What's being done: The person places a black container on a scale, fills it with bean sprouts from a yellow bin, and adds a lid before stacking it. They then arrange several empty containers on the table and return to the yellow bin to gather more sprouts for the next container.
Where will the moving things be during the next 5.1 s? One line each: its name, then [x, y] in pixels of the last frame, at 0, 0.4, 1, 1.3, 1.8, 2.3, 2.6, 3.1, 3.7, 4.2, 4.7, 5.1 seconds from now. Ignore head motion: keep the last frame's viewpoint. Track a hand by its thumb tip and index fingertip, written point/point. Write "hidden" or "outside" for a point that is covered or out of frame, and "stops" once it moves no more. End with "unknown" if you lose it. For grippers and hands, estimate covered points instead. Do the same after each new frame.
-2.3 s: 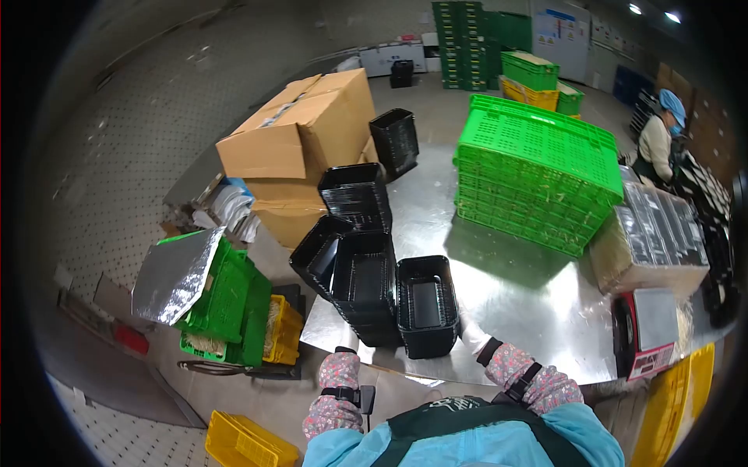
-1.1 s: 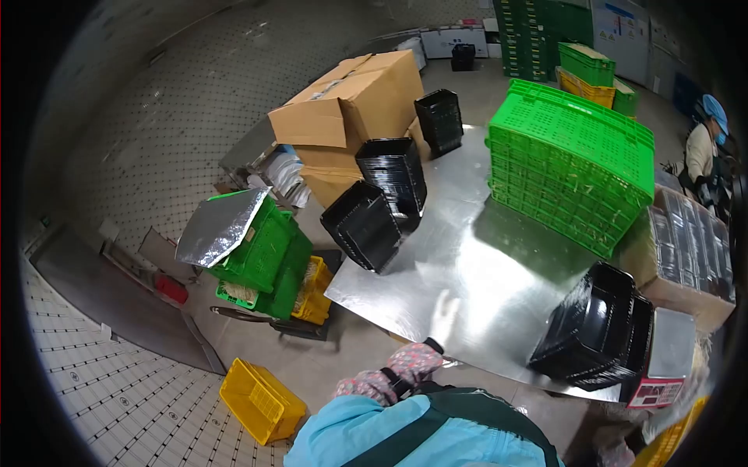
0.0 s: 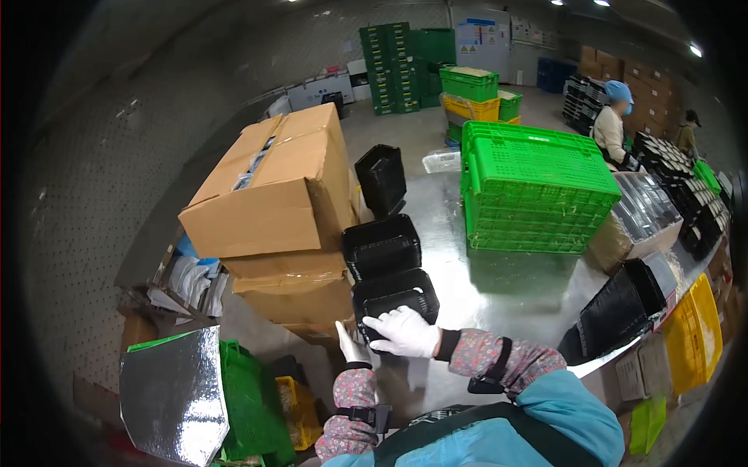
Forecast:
stack of black containers: [395, 306] [403, 308] [412, 241] [416, 240] [392, 218] [386, 209] [384, 208] [379, 216] stops
stack of black containers: [382, 245] [383, 243] [370, 192] [383, 193] [376, 172] [374, 168] [374, 167] [373, 178] stops
stack of black containers: [381, 179] [381, 179] [381, 179] [380, 164] [383, 150] [373, 150] [376, 149] [383, 162] stops
left hand: [337, 324]/[349, 317] [383, 326]/[398, 325] [396, 255]/[393, 268] [392, 255]/[393, 261] [366, 231]/[381, 239] [362, 223]/[376, 234] [366, 233]/[371, 244] [384, 291]/[390, 287] [444, 357]/[446, 350] [608, 317]/[597, 310] [589, 309]/[594, 307] [616, 315]/[615, 303]
right hand: [376, 343]/[371, 321] [393, 256]/[387, 248] [373, 170]/[373, 176] [391, 165]/[383, 163] [381, 147]/[381, 153] [374, 138]/[375, 146] [378, 135]/[379, 140] [421, 178]/[413, 179] [489, 352]/[481, 336] [662, 326]/[665, 315] [643, 345]/[647, 326] [653, 335]/[649, 318]

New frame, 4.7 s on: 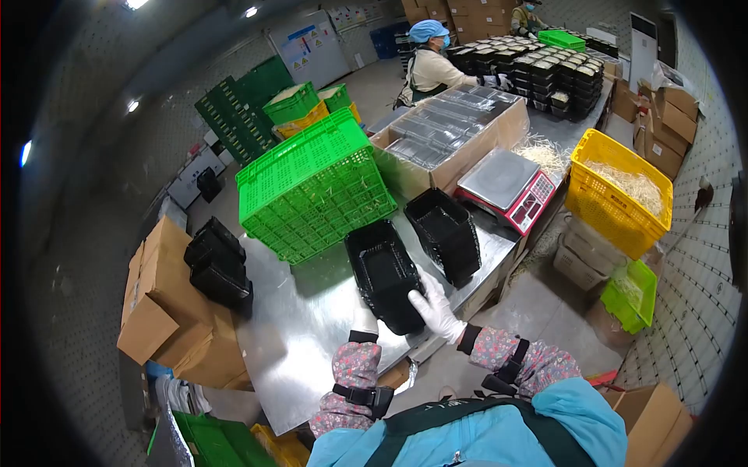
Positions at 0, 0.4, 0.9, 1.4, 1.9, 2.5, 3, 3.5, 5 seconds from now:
tall stack of black containers: [385, 276] [383, 262] [336, 322] [353, 323] [353, 323] [353, 323] [353, 323] [353, 323] hidden
stack of black containers: [444, 236] [444, 236] [444, 236] [444, 236] [444, 236] [388, 227] [386, 256] [449, 208] hidden
left hand: [355, 278]/[372, 270] [354, 280]/[362, 265] [319, 342]/[317, 331] [308, 342]/[297, 335] [433, 247]/[424, 242] [389, 268]/[369, 255] [374, 281]/[360, 270] [441, 232]/[419, 222] [550, 147]/[548, 144]
right hand: [411, 294]/[419, 267] [420, 277]/[417, 257] [363, 339]/[365, 320] [454, 287]/[446, 297] [466, 220]/[452, 224] [434, 216]/[412, 204] [420, 261]/[409, 253] [475, 191]/[457, 200] [643, 176]/[639, 176]

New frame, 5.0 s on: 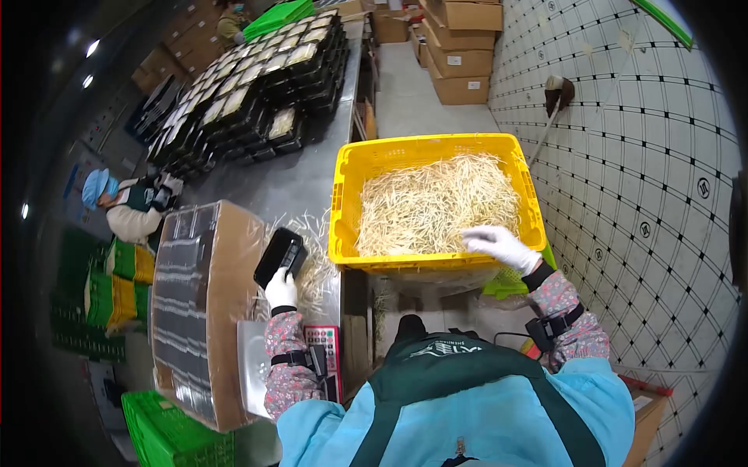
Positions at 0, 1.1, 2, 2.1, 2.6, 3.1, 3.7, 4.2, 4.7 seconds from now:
handful of bean sprouts: hidden hidden hidden hidden hidden [410, 218] [414, 202] [411, 209] [408, 216]
left hand: [290, 274]/[286, 268] [314, 211]/[315, 204] [396, 237]/[400, 226] [394, 205]/[393, 200] [393, 264]/[390, 224] [393, 236]/[387, 224] [408, 217]/[405, 176] [398, 226]/[397, 215] [376, 215]/[374, 206]
right hand: [471, 247]/[462, 235] [467, 166]/[471, 148] [434, 225]/[422, 210] [424, 192]/[420, 181] [433, 249]/[415, 214] [435, 210]/[424, 200] [433, 222]/[417, 181] [457, 181]/[457, 178] [417, 196]/[419, 174]

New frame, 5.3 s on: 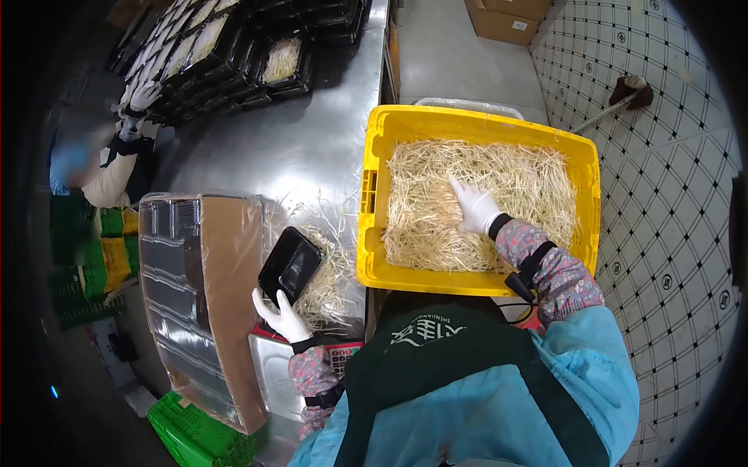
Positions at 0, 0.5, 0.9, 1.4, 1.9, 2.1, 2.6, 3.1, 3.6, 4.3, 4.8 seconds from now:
black plastic container: [290, 266] [291, 264] [293, 291] [256, 365] [275, 390] [274, 397] [274, 392] [272, 396] stops
handful of bean sprouts: [444, 204] [447, 227] [472, 223] [318, 373] [264, 442] [260, 430] [263, 434] [258, 445] stops
left hand: [277, 292]/[255, 289] [286, 292]/[282, 293] [266, 326]/[262, 320] [268, 380]/[234, 390] [279, 412]/[270, 403] [276, 404]/[253, 403] [274, 401]/[259, 397] [275, 409]/[256, 404] [256, 415]/[239, 416] [261, 438]/[246, 435] [277, 406]/[263, 400]
right hand: [458, 233]/[454, 177] [463, 235]/[456, 196] [479, 229]/[472, 176] [356, 277]/[324, 260] [275, 398]/[264, 399] [284, 403]/[269, 401] [271, 376]/[262, 376] [245, 351]/[242, 345] [275, 284]/[272, 276] [245, 410]/[241, 407] [247, 359]/[245, 352]

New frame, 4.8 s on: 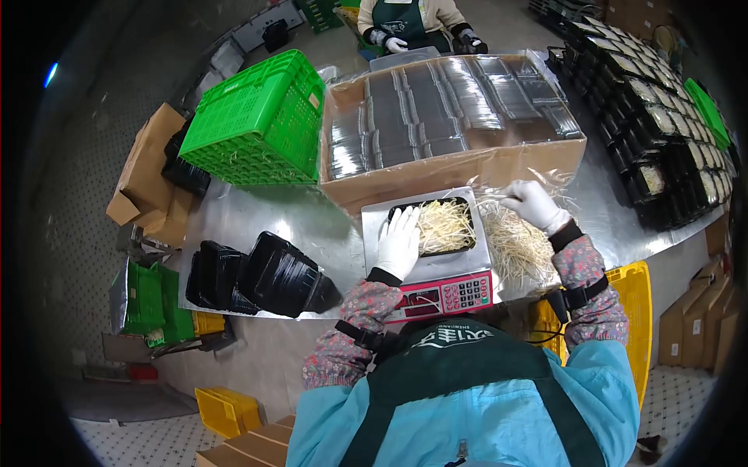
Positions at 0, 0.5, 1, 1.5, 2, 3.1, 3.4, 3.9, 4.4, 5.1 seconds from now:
handful of bean sprouts: [441, 226] [441, 226] [441, 226] [441, 226] [441, 226] [425, 232] [426, 229] [434, 228] [447, 217] [430, 228]
left hand: [415, 232]/[416, 212] [432, 231]/[431, 207] [418, 221]/[419, 197] [386, 214]/[387, 193] [351, 243]/[349, 229] [407, 242]/[403, 221] [409, 247]/[393, 218] [426, 247]/[418, 216] [431, 242]/[425, 212] [430, 248]/[425, 212]
right hand: [503, 202]/[503, 198] [467, 234]/[464, 187] [517, 207]/[519, 205] [464, 275]/[463, 263] [536, 231]/[537, 224] [430, 230]/[417, 214] [438, 229]/[431, 200] [447, 221]/[440, 195] [416, 239]/[427, 206] [489, 130]/[487, 120]

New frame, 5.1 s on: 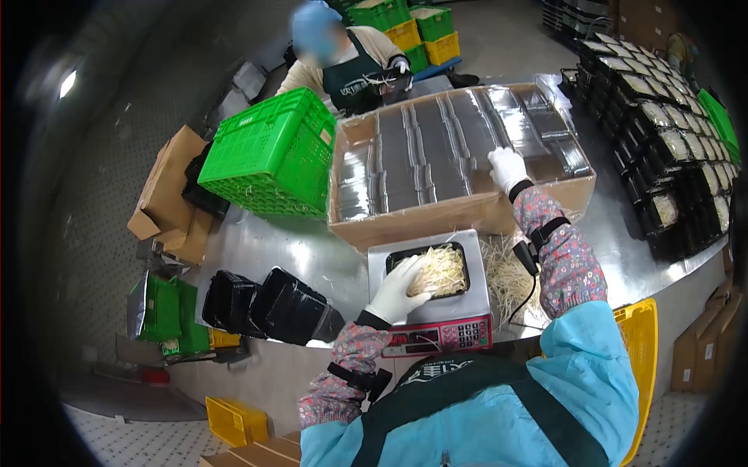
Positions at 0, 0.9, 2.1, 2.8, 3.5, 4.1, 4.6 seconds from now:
black plastic container: [428, 272] [420, 279] [428, 277] [581, 281] [675, 202] stops
handful of bean sprouts: [436, 271] [436, 271] [429, 277] [581, 280] [676, 201] stops
clear plastic lid: [497, 167] [417, 279] [427, 276] [585, 280] [677, 200] stops
black plastic container: hidden hidden hidden hidden hidden [280, 298] [285, 251]
left hand: [427, 295]/[423, 260] [387, 297]/[384, 280] [400, 303]/[397, 299] [438, 253]/[419, 228] [435, 268]/[433, 249] [284, 309]/[281, 304] [298, 271]/[289, 271]
right hand: [494, 171]/[493, 160] [465, 287]/[456, 246] [463, 288]/[474, 283] [600, 282]/[600, 279] [681, 212]/[679, 219] [650, 226]/[647, 221] [644, 311]/[644, 303]

